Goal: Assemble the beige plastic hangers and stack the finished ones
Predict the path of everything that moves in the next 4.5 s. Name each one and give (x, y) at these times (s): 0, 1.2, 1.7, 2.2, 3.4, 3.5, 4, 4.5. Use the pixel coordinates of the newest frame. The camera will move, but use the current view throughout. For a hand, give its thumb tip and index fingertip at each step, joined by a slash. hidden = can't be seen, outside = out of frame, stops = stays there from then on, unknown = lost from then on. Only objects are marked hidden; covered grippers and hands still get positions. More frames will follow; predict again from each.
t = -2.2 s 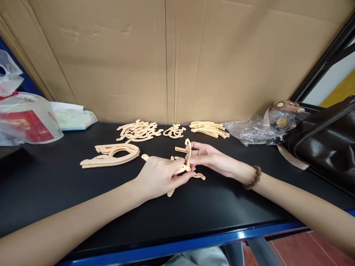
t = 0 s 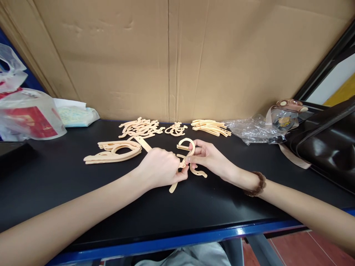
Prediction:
beige plastic hanger hook: (191, 145) (175, 120) (176, 122) (176, 122) (183, 131) (174, 130) (177, 133) (184, 140)
beige plastic hanger arm: (185, 149) (188, 152) (198, 151) (207, 150) (187, 154) (187, 153) (187, 154) (187, 158)
left hand: (184, 165)/(168, 170) (171, 139)/(169, 151) (170, 143)/(173, 152) (172, 143)/(174, 152) (179, 149)/(176, 165) (181, 151)/(178, 167) (182, 151)/(180, 167) (180, 158)/(176, 174)
right hand: (183, 161)/(192, 152) (191, 157)/(193, 154) (203, 147)/(198, 152) (200, 150)/(203, 148) (191, 155)/(186, 151) (191, 154)/(186, 151) (194, 152)/(184, 151) (193, 156)/(186, 157)

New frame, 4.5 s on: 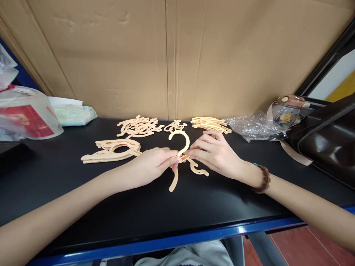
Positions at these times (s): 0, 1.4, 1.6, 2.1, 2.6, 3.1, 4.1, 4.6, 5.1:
beige plastic hanger hook: (184, 137) (201, 107) (199, 109) (214, 123) (227, 122) (224, 125) (218, 125) (215, 121) (213, 121)
beige plastic hanger arm: hidden (180, 134) (180, 136) (189, 150) (194, 143) (196, 147) (193, 148) (188, 151) (187, 153)
beige plastic hanger arm: (186, 157) (201, 133) (201, 131) (241, 155) (242, 157) (243, 158) (239, 155) (236, 155) (234, 153)
beige notched hanger end piece: (175, 174) (175, 174) (175, 174) (175, 174) (175, 174) (170, 155) (168, 148) (169, 153) hidden
left hand: (179, 157)/(175, 172) (166, 140)/(170, 142) (166, 141)/(169, 143) (180, 152)/(180, 153) (182, 158)/(174, 146) (165, 162)/(173, 153) (168, 151)/(165, 157) (181, 154)/(167, 159) (181, 156)/(174, 160)
right hand: (193, 154)/(186, 155) (202, 135)/(201, 133) (203, 132)/(205, 125) (188, 156)/(185, 149) (195, 144)/(191, 142) (195, 148)/(192, 148) (194, 148)/(190, 149) (191, 152)/(185, 151) (191, 155)/(187, 153)

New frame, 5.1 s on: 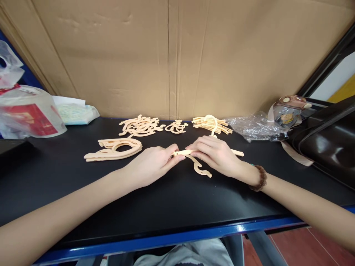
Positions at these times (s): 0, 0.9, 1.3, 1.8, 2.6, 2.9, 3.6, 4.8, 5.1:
beige plastic hanger hook: (214, 121) (216, 125) (214, 126) (211, 131) (210, 131) (207, 138) hidden hidden hidden
beige notched hanger end piece: hidden hidden hidden hidden hidden hidden (170, 151) (181, 142) (183, 149)
left hand: (182, 156)/(175, 159) (182, 157)/(177, 160) (181, 158)/(174, 161) (180, 157)/(179, 150) (181, 161)/(178, 154) (180, 162)/(177, 153) (174, 153)/(172, 150) (176, 155)/(179, 146) (172, 151)/(179, 151)
right hand: (192, 154)/(188, 153) (192, 157)/(191, 155) (191, 157)/(190, 156) (192, 156)/(190, 157) (192, 160)/(190, 161) (191, 161)/(189, 163) (192, 151)/(193, 150) (195, 148)/(199, 142) (194, 148)/(197, 141)

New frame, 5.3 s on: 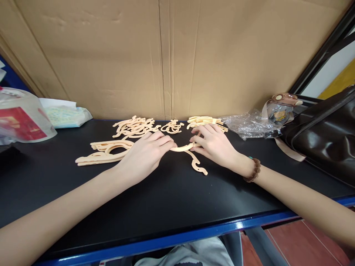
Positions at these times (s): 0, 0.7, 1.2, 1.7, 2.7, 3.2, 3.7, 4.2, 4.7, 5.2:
beige plastic hanger hook: hidden (184, 133) (175, 146) (165, 147) (144, 150) (146, 151) stops
beige plastic hanger arm: (183, 149) (179, 152) (169, 172) (172, 178) hidden hidden (134, 166) (130, 171) (127, 175) (128, 177)
beige plastic hanger arm: hidden (202, 125) (210, 140) (182, 146) (177, 176) (175, 175) (173, 168) (176, 162) (177, 163) (180, 168)
beige notched hanger end piece: (176, 149) (160, 164) (145, 178) (146, 201) (110, 195) (87, 191) (91, 187) (89, 190) (90, 191) (93, 191)
beige notched hanger end piece: (195, 162) (195, 162) (195, 162) (195, 162) (207, 150) (202, 150) (195, 151) (191, 154) (196, 160) (198, 161)
left hand: (164, 148)/(174, 149) (151, 146)/(170, 146) (172, 149)/(176, 143) (174, 154)/(164, 164) (177, 176)/(173, 174) (178, 178)/(182, 176) (187, 171)/(174, 171) (187, 163)/(175, 167) (187, 164)/(176, 167) (189, 164)/(180, 168)
right hand: (192, 146)/(193, 142) (189, 154)/(186, 147) (188, 160)/(178, 159) (191, 148)/(189, 144) (205, 140)/(203, 140) (207, 149)/(194, 146) (199, 149)/(186, 152) (188, 157)/(191, 157) (194, 172)/(191, 162) (189, 183)/(189, 173)

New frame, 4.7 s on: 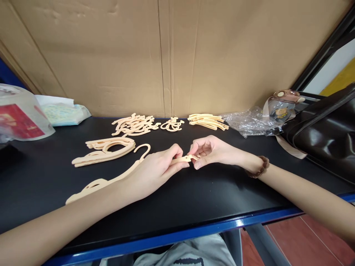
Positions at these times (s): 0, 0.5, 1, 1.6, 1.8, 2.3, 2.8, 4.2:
beige plastic hanger hook: (146, 147) (147, 148) (148, 147) (146, 147) (146, 147) (147, 148) (148, 146) (154, 146)
beige plastic hanger arm: (177, 160) (180, 166) (183, 163) (182, 159) (181, 159) (183, 162) (183, 164) (190, 156)
beige notched hanger end piece: (89, 189) (92, 189) (95, 189) (93, 190) (92, 190) (92, 191) (94, 189) (116, 174)
beige notched hanger end piece: (196, 157) (199, 159) (203, 157) (198, 156) (198, 157) (199, 161) (201, 161) (201, 136)
left hand: (187, 161)/(176, 164) (189, 162)/(180, 166) (192, 165)/(183, 168) (188, 160)/(179, 165) (187, 161)/(178, 165) (189, 164)/(188, 161) (191, 166)/(186, 166) (183, 164)/(188, 161)
right hand: (195, 169)/(192, 160) (189, 181)/(189, 171) (199, 174)/(193, 166) (198, 167)/(195, 158) (199, 167)/(197, 159) (200, 172)/(197, 163) (200, 176)/(197, 166) (206, 142)/(203, 147)

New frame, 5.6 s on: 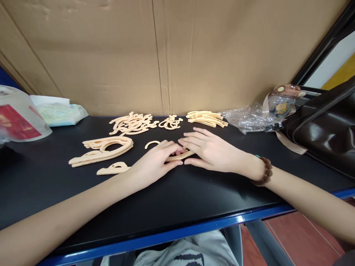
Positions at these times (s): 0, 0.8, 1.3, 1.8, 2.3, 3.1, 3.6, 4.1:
beige plastic hanger hook: (153, 143) (185, 145) (177, 147) (174, 148) (177, 147) (177, 147) (160, 130) hidden
beige plastic hanger arm: hidden (182, 163) (177, 161) (174, 161) (179, 164) (179, 164) (161, 144) hidden
beige plastic hanger arm: (180, 156) (198, 150) (184, 147) (181, 147) (184, 146) (184, 146) (168, 129) hidden
beige notched hanger end piece: (114, 169) (163, 158) (162, 158) (160, 158) (165, 159) (165, 159) hidden hidden
left hand: (182, 160)/(183, 157) (181, 165)/(181, 146) (180, 168)/(180, 142) (174, 164)/(180, 146) (182, 168)/(185, 142) (182, 169)/(185, 142) (164, 148)/(165, 125) unknown
right hand: (186, 160)/(179, 146) (195, 143)/(196, 142) (189, 159)/(178, 144) (185, 168)/(177, 158) (181, 179)/(175, 158) (182, 177)/(175, 156) (184, 164)/(175, 146) (186, 165)/(181, 153)

